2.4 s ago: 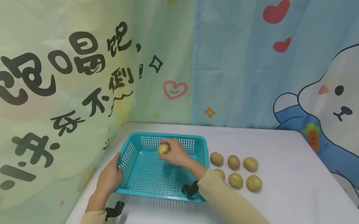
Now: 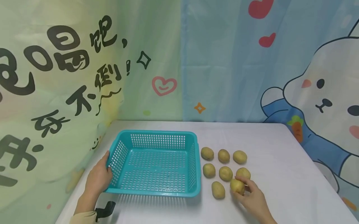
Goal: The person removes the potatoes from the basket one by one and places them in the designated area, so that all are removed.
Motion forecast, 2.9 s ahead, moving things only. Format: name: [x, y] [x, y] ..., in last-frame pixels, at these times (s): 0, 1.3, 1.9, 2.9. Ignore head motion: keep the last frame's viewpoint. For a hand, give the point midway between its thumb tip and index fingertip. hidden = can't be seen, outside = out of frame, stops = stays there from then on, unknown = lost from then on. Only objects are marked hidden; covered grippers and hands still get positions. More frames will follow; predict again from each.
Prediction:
yellow potato: [237, 186] [234, 188] [229, 187] hidden

